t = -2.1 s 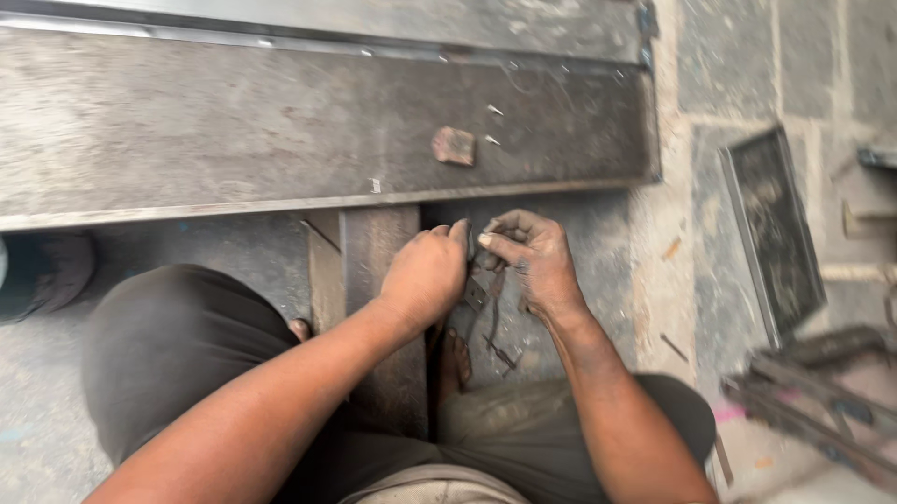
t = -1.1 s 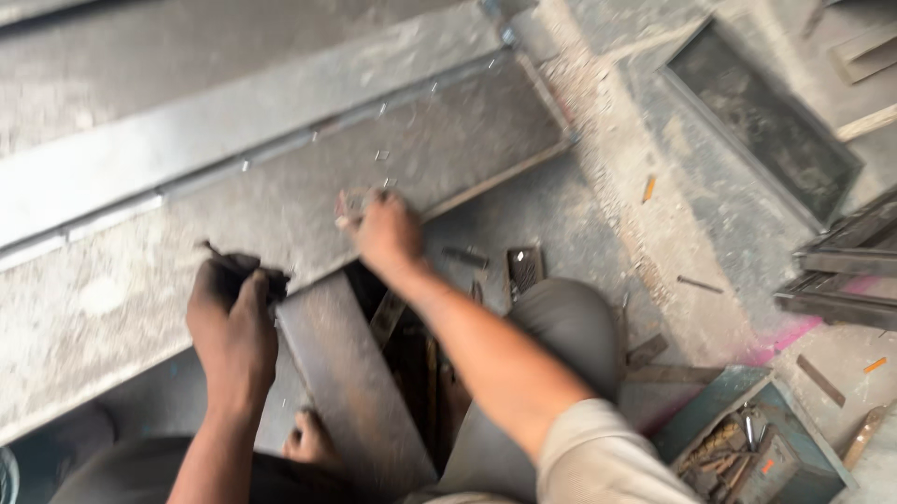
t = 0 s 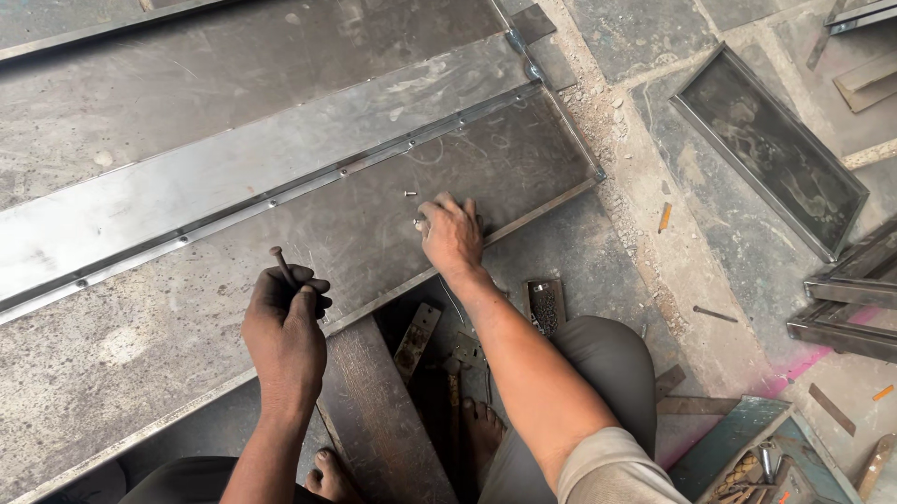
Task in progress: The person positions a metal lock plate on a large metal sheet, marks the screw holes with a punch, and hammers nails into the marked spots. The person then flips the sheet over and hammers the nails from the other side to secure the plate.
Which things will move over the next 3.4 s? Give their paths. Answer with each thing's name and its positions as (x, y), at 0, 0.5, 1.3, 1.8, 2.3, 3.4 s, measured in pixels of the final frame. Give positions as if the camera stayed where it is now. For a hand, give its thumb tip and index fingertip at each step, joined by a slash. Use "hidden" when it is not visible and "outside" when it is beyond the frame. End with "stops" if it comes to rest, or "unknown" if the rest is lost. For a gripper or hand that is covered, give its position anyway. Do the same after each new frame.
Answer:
long nail punch: (286, 269) (242, 276) (285, 276) (299, 313) (248, 371) hidden
ball-peen hammer with yellow patterned handle: (454, 392) (454, 392) (454, 392) (454, 392) (454, 392) (475, 412)
left hand: (305, 288)/(312, 280) (263, 297)/(270, 285) (297, 292)/(314, 289) (314, 314)/(332, 307) (233, 364)/(239, 364) unknown
right hand: (422, 224)/(423, 215) (407, 196)/(409, 193) (568, 306)/(572, 301) (543, 320)/(563, 297) (452, 371)/(459, 377) (450, 353)/(448, 366)

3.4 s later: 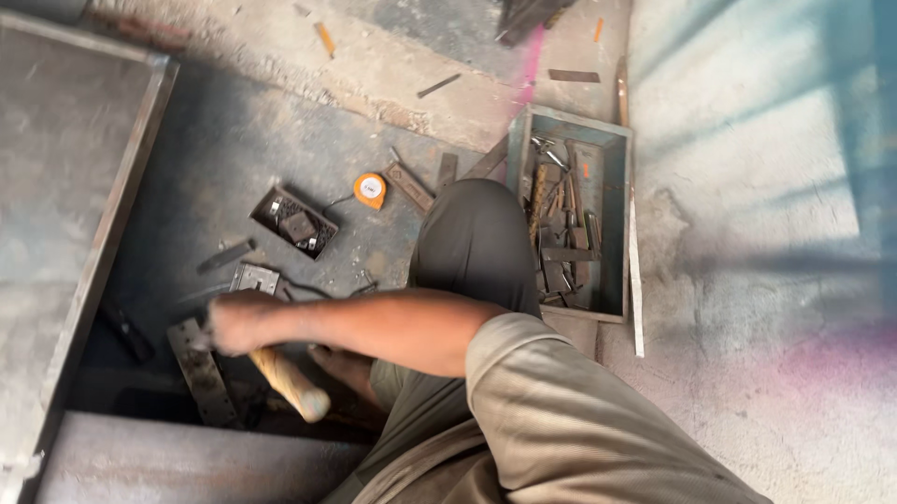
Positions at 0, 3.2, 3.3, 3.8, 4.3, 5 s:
large grey metal sheet panel: (63, 210) (63, 210) (63, 210) (63, 210) outside outside
ball-peen hammer with yellow patterned handle: (266, 361) (76, 287) (76, 283) (87, 264) (96, 225) (121, 220)
right hand: (200, 342)/(220, 350) (40, 307)/(49, 297) (61, 308)/(79, 291) (85, 287)/(91, 257) (110, 252)/(104, 241) (130, 248)/(126, 236)

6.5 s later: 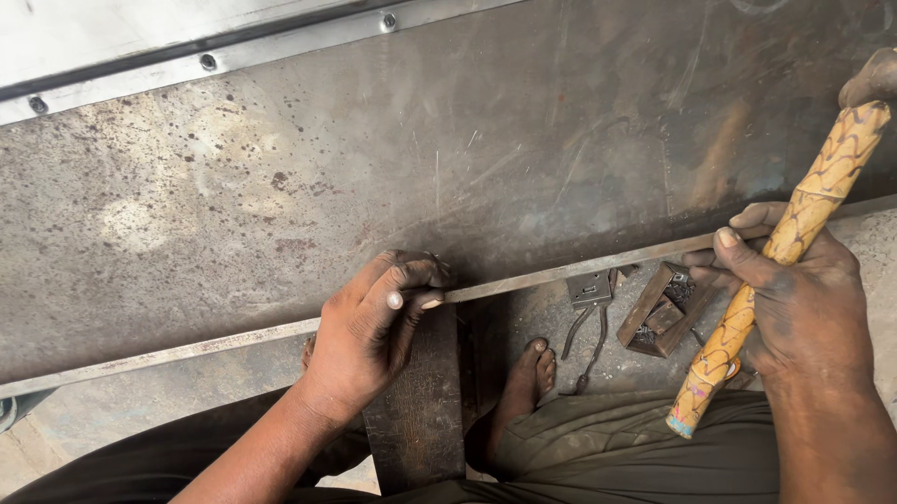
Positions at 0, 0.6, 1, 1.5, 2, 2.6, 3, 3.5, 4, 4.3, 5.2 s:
large grey metal sheet panel: (413, 147) (413, 147) (413, 147) (413, 147) (413, 147) (413, 147) (413, 147) (413, 147) (413, 147) (413, 147) (347, 117)
long nail punch: (406, 297) (409, 281) (405, 269) (411, 274) (424, 268) (484, 235) (498, 222) (498, 218) (477, 239) (471, 244) (242, 239)
ball-peen hammer with yellow patterned handle: (788, 241) (786, 242) (786, 238) (783, 240) (775, 225) (646, 342) outside outside (700, 319) (658, 309) (703, 223)
left hand: (430, 293)/(434, 270) (424, 285)/(435, 259) (425, 272)/(428, 245) (426, 284)/(431, 249) (431, 283)/(441, 252) (451, 252)/(474, 221) (455, 245)/(484, 208) (457, 233)/(484, 193) (475, 243)/(472, 222) (463, 255)/(470, 244) (251, 248)/(244, 243)
right hand: (723, 236)/(740, 221) (724, 236)/(736, 220) (722, 235)/(737, 219) (722, 234)/(736, 218) (711, 221)/(729, 196) (631, 380)/(669, 328) outside outside/(693, 480) (645, 312)/(644, 289) (630, 263)/(635, 258) (655, 210)/(680, 177)

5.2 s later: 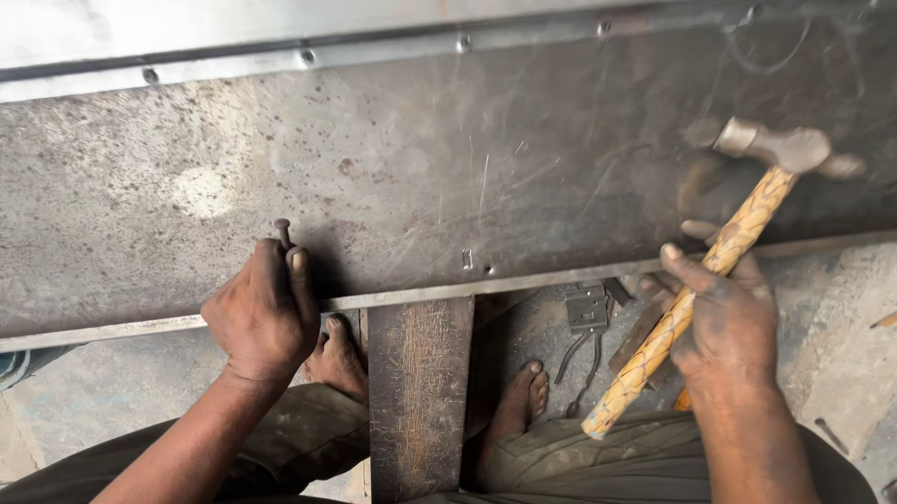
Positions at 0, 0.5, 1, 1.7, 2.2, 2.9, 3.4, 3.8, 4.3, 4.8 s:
large grey metal sheet panel: (421, 140) (429, 181) (416, 183) (404, 177) (387, 180) (437, 178) (449, 179) (458, 192) (461, 160) (524, 170)
long nail punch: (286, 241) (261, 251) (233, 260) (230, 261) (251, 263) (297, 269) (308, 265) (282, 223) (182, 169) (210, 152)
ball-peen hammer with yellow patterned handle: (711, 269) (703, 288) (696, 289) (688, 276) (682, 292) (719, 273) (733, 262) (709, 260) (693, 309) (696, 329)
left hand: (294, 250)/(285, 245) (277, 258)/(271, 273) (256, 266)/(254, 279) (253, 268)/(250, 278) (267, 266)/(261, 262) (305, 269)/(295, 268) (312, 262)/(302, 279) (291, 231)/(284, 250) (196, 194)/(193, 226) (225, 153)/(199, 167)
right hand: (668, 254)/(691, 227) (666, 268)/(692, 245) (652, 273)/(676, 249) (648, 273)/(666, 247) (651, 272)/(670, 244) (687, 264)/(702, 237) (693, 262)/(714, 235) (677, 251)/(700, 225) (655, 309)/(680, 283) (661, 326)/(675, 308)

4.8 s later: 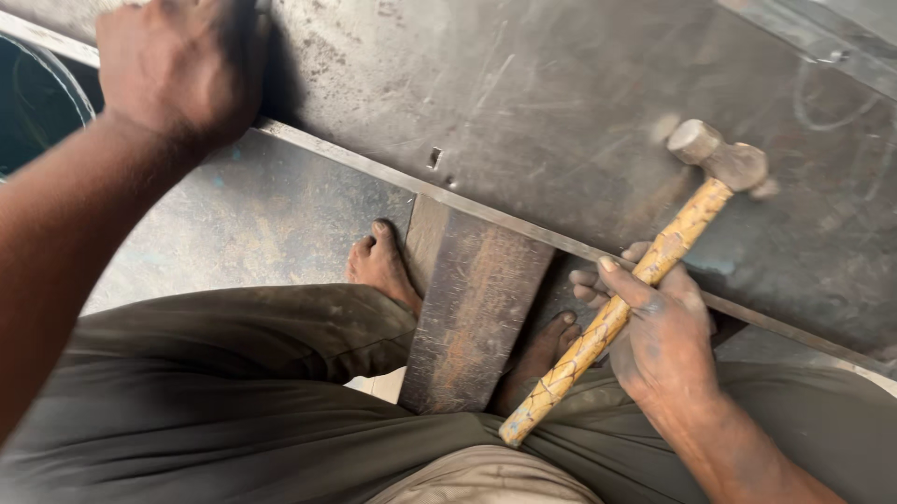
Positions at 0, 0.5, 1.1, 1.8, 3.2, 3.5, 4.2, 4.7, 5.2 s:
large grey metal sheet panel: (533, 105) (539, 103) (545, 38) outside (701, 50) (621, 3) (485, 44) (492, 81) (486, 94)
long nail punch: (238, 14) (267, 3) (289, 7) outside hidden hidden (184, 65) (194, 93) (177, 93)
ball-peen hammer with yellow patterned handle: (645, 277) (722, 310) (778, 315) (763, 308) (675, 246) (672, 249) (762, 262) (772, 281) (760, 285)
left hand: (252, 17)/(226, 27) (268, 22)/(254, 29) (289, 30)/(268, 46) (271, 20)/(252, 37) unknown
right hand: (616, 270)/(633, 257) (638, 309)/(704, 284) (686, 300)/(745, 273) (689, 299)/(739, 268) (636, 260)/(683, 203) (630, 272)/(670, 216) (704, 274)/(747, 221) (718, 283)/(766, 236) (711, 284)/(750, 246)

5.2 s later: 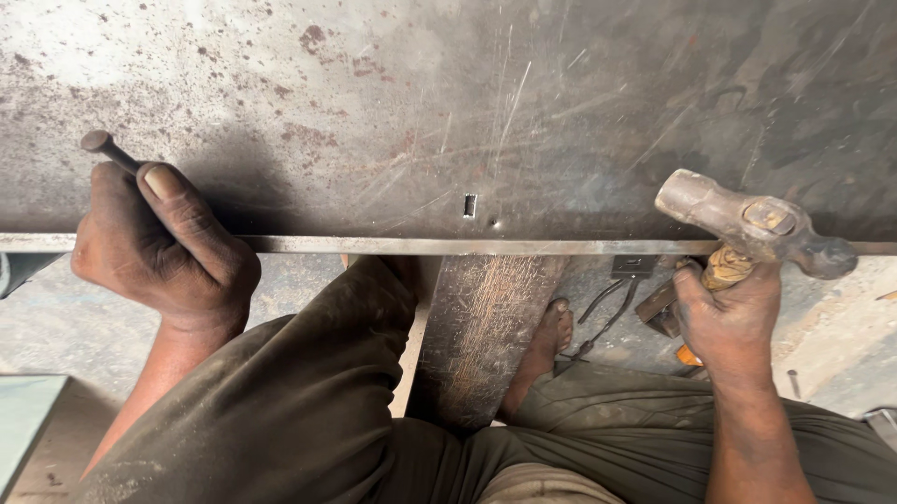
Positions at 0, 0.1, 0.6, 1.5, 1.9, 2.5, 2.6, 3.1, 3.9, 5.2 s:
large grey metal sheet panel: (462, 112) (461, 120) (448, 148) (440, 141) (435, 139) (444, 103) (442, 94) (438, 106) (424, 120) (548, 48)
long nail punch: (121, 158) (118, 158) (104, 155) (90, 148) (91, 149) (104, 134) (103, 132) (85, 137) (79, 134) hidden
ball-peen hammer with yellow patterned handle: (726, 269) (727, 268) (724, 255) (710, 254) (698, 263) (702, 233) (707, 228) (695, 230) (677, 237) (607, 349)
left hand: (147, 175)/(179, 211) (144, 174)/(175, 212) (137, 176)/(166, 202) (131, 168)/(163, 210) (133, 175)/(163, 208) (132, 148)/(167, 180) (131, 153)/(167, 188) (122, 153)/(161, 177) (122, 168)/(160, 186) unknown
right hand: (682, 269)/(717, 232) (684, 272)/(724, 231) (683, 270)/(724, 230) (686, 272)/(729, 212) (678, 284)/(723, 223) (688, 272)/(718, 230) (689, 273)/(720, 234) (683, 275)/(721, 238) (672, 279)/(710, 235) (592, 348)/(598, 319)

